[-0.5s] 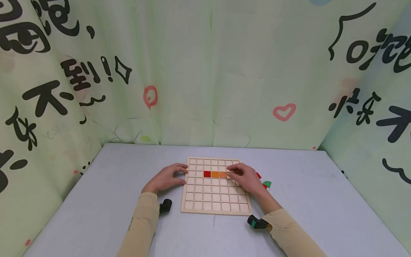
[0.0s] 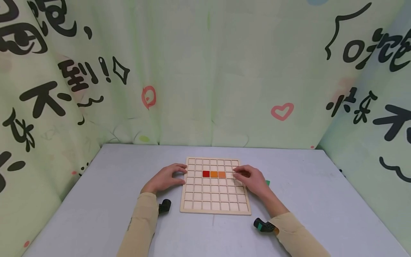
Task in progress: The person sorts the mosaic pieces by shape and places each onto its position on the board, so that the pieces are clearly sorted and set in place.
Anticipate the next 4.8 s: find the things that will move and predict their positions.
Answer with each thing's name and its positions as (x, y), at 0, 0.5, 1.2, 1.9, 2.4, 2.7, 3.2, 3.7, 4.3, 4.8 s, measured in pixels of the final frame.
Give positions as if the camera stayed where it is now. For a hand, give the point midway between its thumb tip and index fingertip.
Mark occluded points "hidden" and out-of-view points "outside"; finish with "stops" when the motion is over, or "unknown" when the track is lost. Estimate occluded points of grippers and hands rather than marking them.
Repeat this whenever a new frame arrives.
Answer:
red square tile: hidden hidden (256, 174) (256, 175) (256, 174) (255, 174) (254, 175) (253, 174) (249, 171) (243, 170)
right hand: (239, 172) (248, 172) (258, 172) (262, 173) (261, 174) (261, 174) (260, 174) (259, 173) (254, 170) (248, 169)

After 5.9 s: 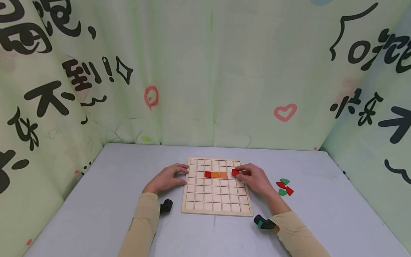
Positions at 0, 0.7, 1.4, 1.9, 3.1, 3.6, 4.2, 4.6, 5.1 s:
right hand: (241, 171) (238, 173) (237, 173) (237, 173) (237, 174) (243, 172) (271, 174) (289, 178) (296, 182)

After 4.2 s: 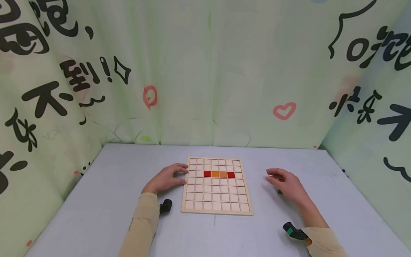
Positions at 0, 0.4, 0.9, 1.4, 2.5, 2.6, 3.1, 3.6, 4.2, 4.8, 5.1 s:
green quarter-circle tile: (284, 180) (284, 180) (284, 180) (284, 180) (277, 179) (275, 179) (268, 178) (268, 177) (265, 176) stops
red quarter-circle tile: (280, 184) (280, 184) (280, 184) (280, 184) (273, 185) (273, 184) (265, 186) stops
right hand: (271, 173) (288, 177) (296, 180) (292, 178) (282, 179) (281, 179) (272, 178) (271, 177) stops

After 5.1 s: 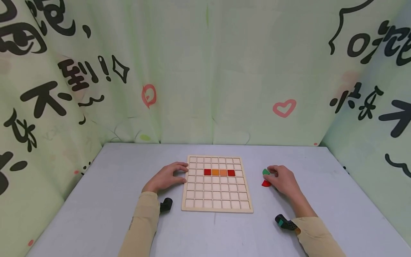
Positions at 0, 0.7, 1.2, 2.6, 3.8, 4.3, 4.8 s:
green quarter-circle tile: (266, 172) (265, 171) (262, 169) (227, 174) (208, 179) stops
right hand: (270, 172) (271, 173) (269, 169) (233, 175) (216, 178) stops

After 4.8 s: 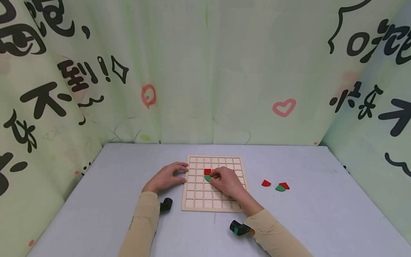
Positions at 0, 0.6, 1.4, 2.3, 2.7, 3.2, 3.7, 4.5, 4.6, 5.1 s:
right hand: (216, 177) (216, 177) (217, 176) (241, 168) (258, 168) (278, 173) (286, 180) (285, 183) (284, 183) (281, 186)

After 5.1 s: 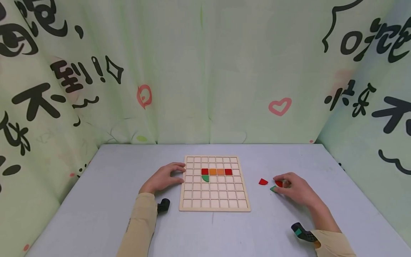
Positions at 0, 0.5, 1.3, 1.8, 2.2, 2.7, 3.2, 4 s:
green quarter-circle tile: (274, 188) (272, 185) (263, 186) (261, 188) (264, 187) (265, 189) (263, 189) (260, 184)
right hand: (278, 184) (274, 184) (266, 185) (265, 188) (270, 185) (269, 189) (266, 188) (262, 183)

